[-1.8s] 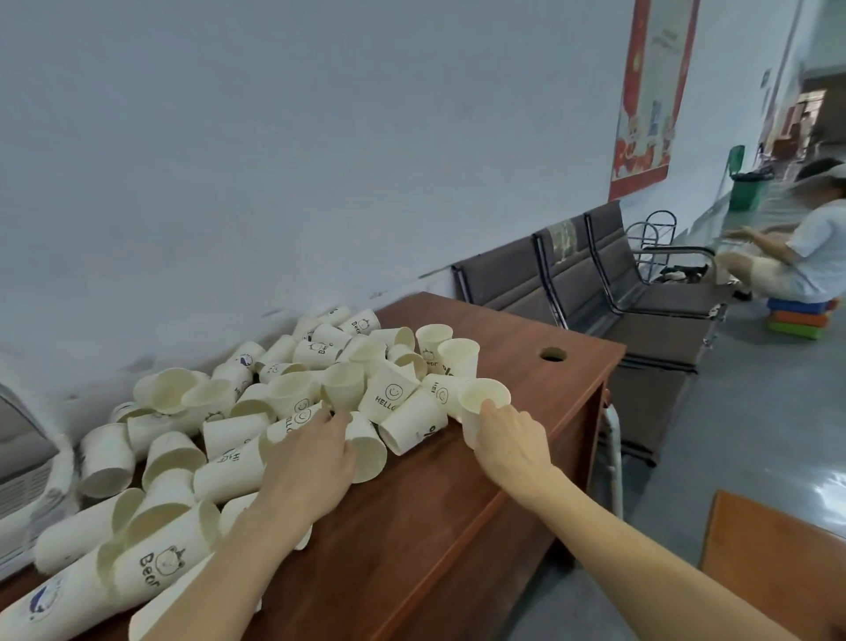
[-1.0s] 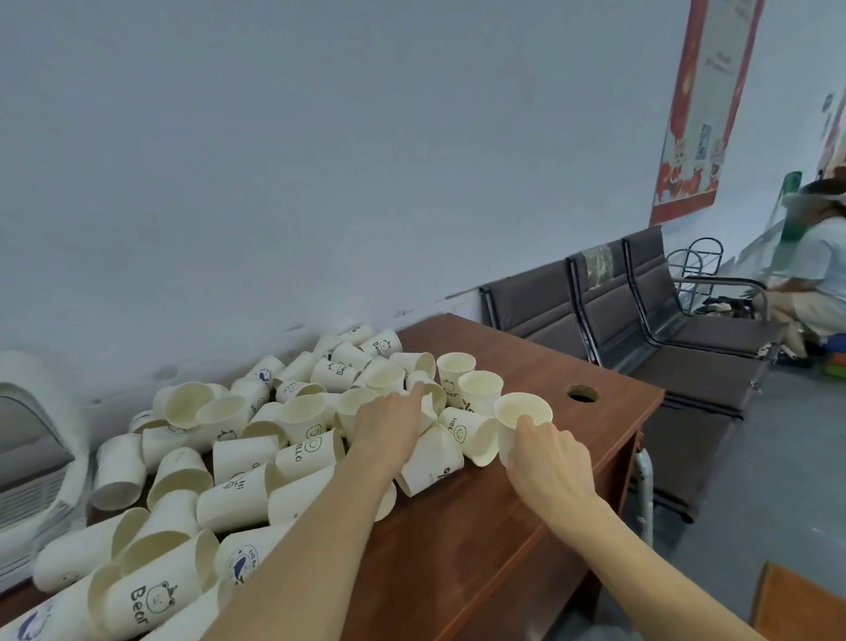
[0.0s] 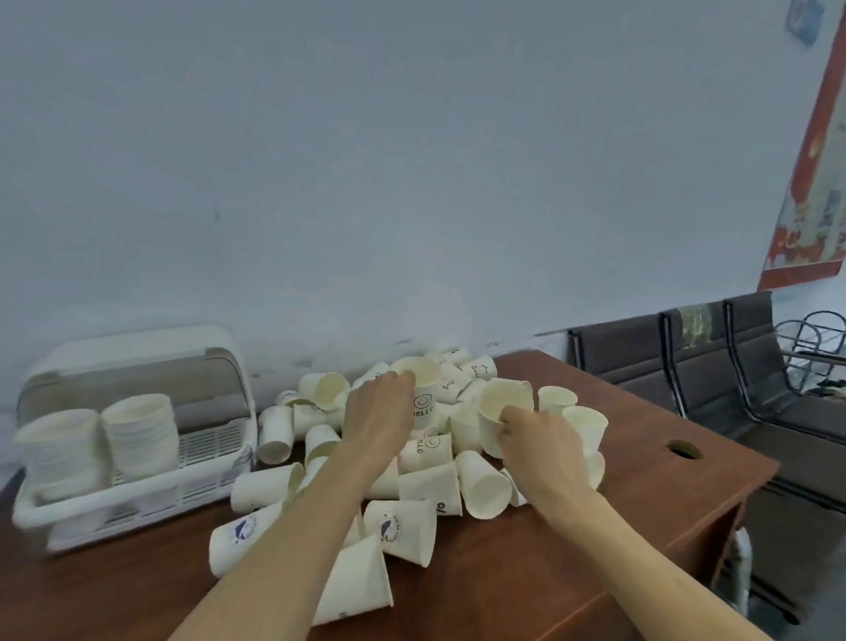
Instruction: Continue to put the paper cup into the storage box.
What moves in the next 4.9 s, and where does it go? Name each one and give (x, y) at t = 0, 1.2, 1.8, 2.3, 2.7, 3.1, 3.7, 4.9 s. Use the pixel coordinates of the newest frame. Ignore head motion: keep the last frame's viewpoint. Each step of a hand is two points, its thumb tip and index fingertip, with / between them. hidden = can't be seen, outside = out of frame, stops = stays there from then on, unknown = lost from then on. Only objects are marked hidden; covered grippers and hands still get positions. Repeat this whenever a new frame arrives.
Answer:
white paper cup: (504, 412) (187, 377) (123, 372) (126, 410) (123, 402) hidden hidden hidden
paper cup with HELLO smiley: (419, 390) (32, 391) outside outside (1, 410) hidden hidden hidden
paper cup with HELLO smiley: (352, 582) (352, 582) (352, 582) (352, 582) (352, 582) (352, 582) (352, 582) (326, 577)
left hand: (397, 388)/(405, 393) (72, 389)/(83, 396) (7, 364)/(11, 371) (11, 403)/(22, 408) (9, 456)/(31, 431) (107, 443)/(110, 407) (242, 491)/(256, 470) (260, 539)/(282, 510)
right hand: (518, 434)/(516, 437) (220, 384)/(211, 383) (153, 370)/(150, 374) (160, 419)/(151, 418) (155, 434)/(139, 392) (206, 424)/(193, 405) (311, 454)/(298, 431) (354, 566)/(365, 578)

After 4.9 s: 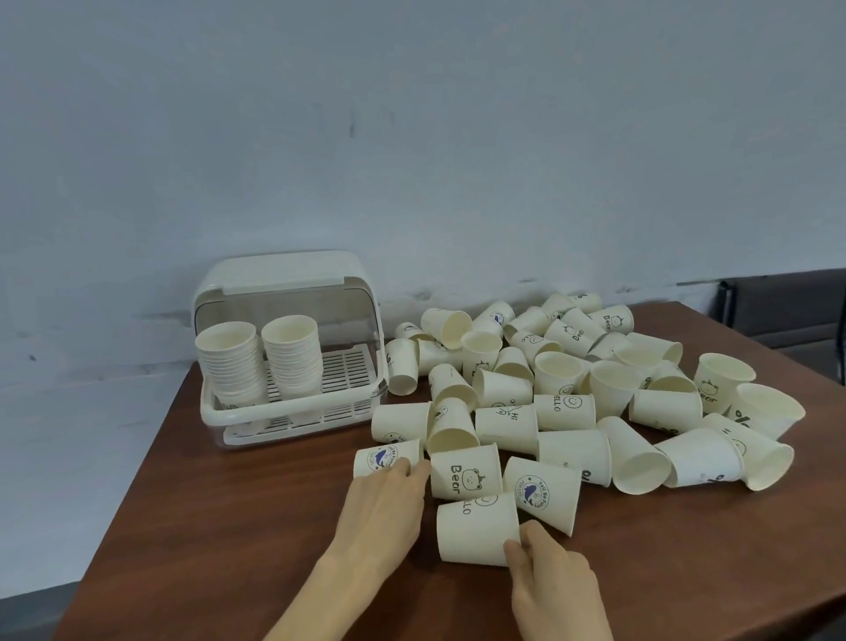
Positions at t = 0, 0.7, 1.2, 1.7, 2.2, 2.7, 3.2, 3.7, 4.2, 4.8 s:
paper cup with blue logo: (386, 461) (350, 453) (373, 451) (353, 434) (306, 395) (235, 324) (215, 304) (240, 315) (242, 343) hidden
paper cup with HELLO smiley: (477, 529) (451, 541) (406, 542) (379, 468) (319, 398) (282, 282) (274, 333) (277, 331) (277, 328) hidden
left hand: (411, 478)/(427, 452) (327, 545)/(351, 497) (343, 528)/(357, 479) (327, 499)/(331, 461) (275, 423)/(268, 412) (185, 346)/(179, 339) (162, 308)/(161, 302) (193, 313)/(197, 306) (201, 349)/(215, 355) (321, 338)/(326, 330)
right hand: (508, 526)/(519, 540) (453, 562)/(443, 530) (412, 535)/(405, 511) (399, 507)/(398, 490) (353, 388)/(348, 396) (315, 289)/(311, 291) (303, 324)/(298, 327) (311, 352)/(298, 342) (307, 363)/(288, 311) (391, 346)/(373, 311)

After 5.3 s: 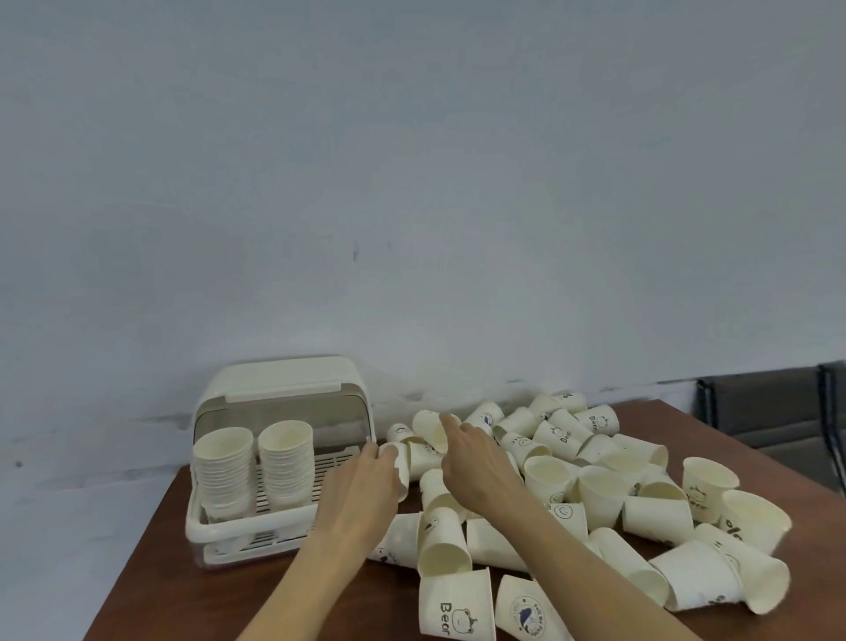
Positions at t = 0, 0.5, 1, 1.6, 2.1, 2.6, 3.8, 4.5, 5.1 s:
paper cup with HELLO smiley: (430, 427) (430, 427) (430, 427) (430, 427) (441, 426) (440, 430) (309, 393) (217, 408) (232, 449)
white printed paper cup: (601, 494) (601, 494) (601, 494) (600, 486) (597, 435) (552, 423) (381, 403) (313, 399) (288, 405)
left hand: (396, 461)/(397, 441) (425, 467)/(426, 458) (436, 481)/(440, 469) (475, 490)/(480, 478) (440, 446)/(445, 439) (423, 443)/(429, 442) (285, 393)/(286, 382) (181, 432)/(191, 420) (193, 467)/(209, 444)
right hand: (458, 447)/(444, 415) (503, 457)/(491, 429) (542, 477)/(533, 473) (603, 495)/(598, 492) (603, 446)/(595, 446) (561, 449)/(555, 446) (394, 411)/(387, 413) (328, 400)/(325, 399) (303, 397)/(299, 397)

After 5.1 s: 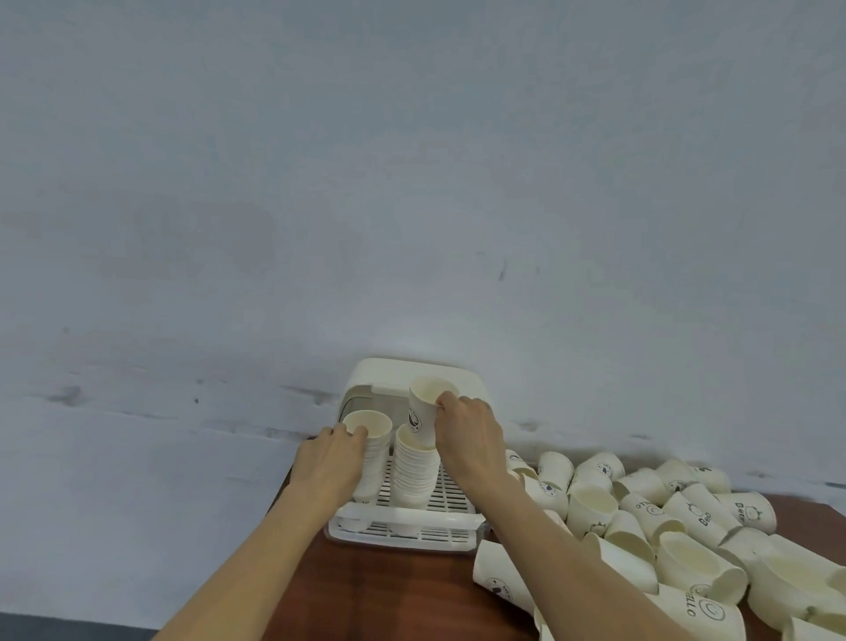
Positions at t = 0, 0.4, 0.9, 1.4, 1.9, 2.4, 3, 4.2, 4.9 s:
white printed paper cup: (428, 410) (419, 433) hidden hidden hidden hidden hidden hidden hidden
stack of paper cups: (369, 463) (369, 463) (369, 448) (371, 446) (376, 435) stops
stack of paper cups: (414, 468) (414, 468) (413, 461) (415, 456) (418, 445) (418, 436) (417, 435) (418, 443) (418, 443)
left hand: (344, 447)/(357, 428) (357, 443)/(356, 416) (375, 459)/(338, 413) (385, 472)/(347, 436) (385, 455)/(359, 430) (385, 446)/(358, 425) (388, 453)/(356, 424) (416, 483)/(404, 466) (542, 594)/(539, 570)
right hand: (451, 407)/(444, 406) (444, 443)/(435, 445) (430, 463)/(441, 436) (393, 504)/(416, 477) (405, 467)/(430, 449) (401, 456)/(428, 436) (400, 460)/(429, 433) (466, 493)/(466, 480) (593, 574)/(588, 553)

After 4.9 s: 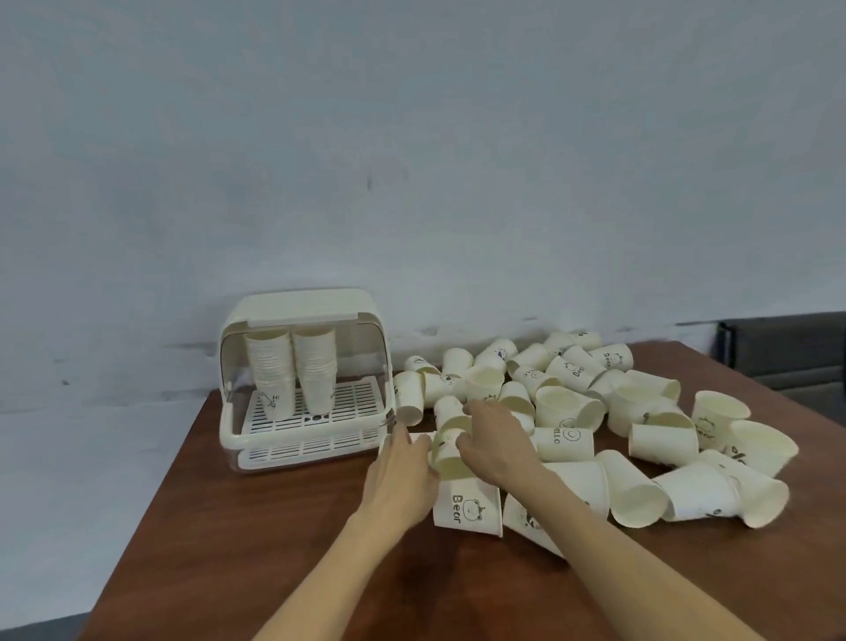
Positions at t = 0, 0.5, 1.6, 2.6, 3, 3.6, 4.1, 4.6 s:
white printed paper cup: (403, 444) (403, 444) (414, 416) (269, 384) (250, 416) (244, 411) (240, 412) (248, 424)
paper cup with Bear print: (468, 506) (468, 506) (432, 464) (389, 432) (328, 384) (309, 410) (316, 416) (316, 416)
left hand: (429, 459)/(429, 443) (431, 475)/(436, 456) (409, 433)/(407, 420) (268, 396)/(270, 387) (245, 433)/(250, 420) (249, 420)/(251, 418) (262, 426)/(255, 408) (409, 465)/(409, 467)
right hand: (469, 432)/(468, 418) (489, 474)/(501, 494) (453, 440)/(454, 447) (408, 419)/(400, 419) (342, 385)/(340, 386) (332, 413)/(325, 411) (341, 436)/(332, 405) (425, 459)/(426, 436)

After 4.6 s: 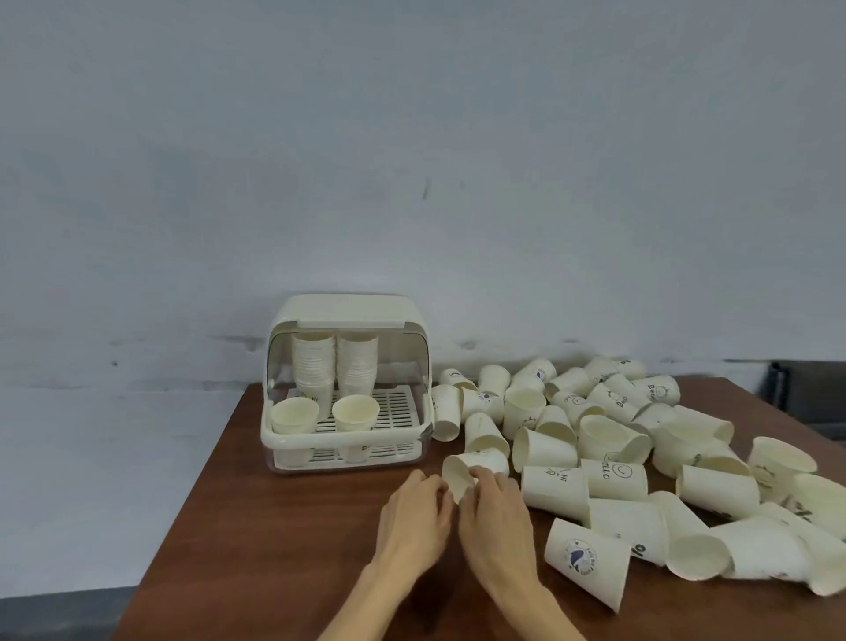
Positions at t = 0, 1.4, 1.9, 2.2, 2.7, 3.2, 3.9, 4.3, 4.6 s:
white paper cup: (473, 472) (439, 456) (351, 383) (285, 388) (306, 401) (297, 411) stops
paper cup with HI print: (555, 490) (496, 466) (466, 462) (455, 459) (425, 448) (357, 377) (349, 410) (349, 409) (355, 411)
left hand: (452, 485)/(450, 487) (428, 449)/(432, 447) (335, 381)/(339, 380) (273, 391)/(273, 392) (294, 418)/(301, 414) (280, 438)/(293, 421) (283, 439)/(295, 411) (284, 435)/(297, 409) (301, 440)/(306, 419)
right hand: (471, 482)/(471, 457) (525, 457)/(522, 458) (488, 455)/(483, 459) (471, 459)/(471, 464) (442, 446)/(439, 450) (376, 375)/(374, 375) (372, 413)/(361, 410) (372, 419)/(362, 400) (401, 434)/(395, 419)

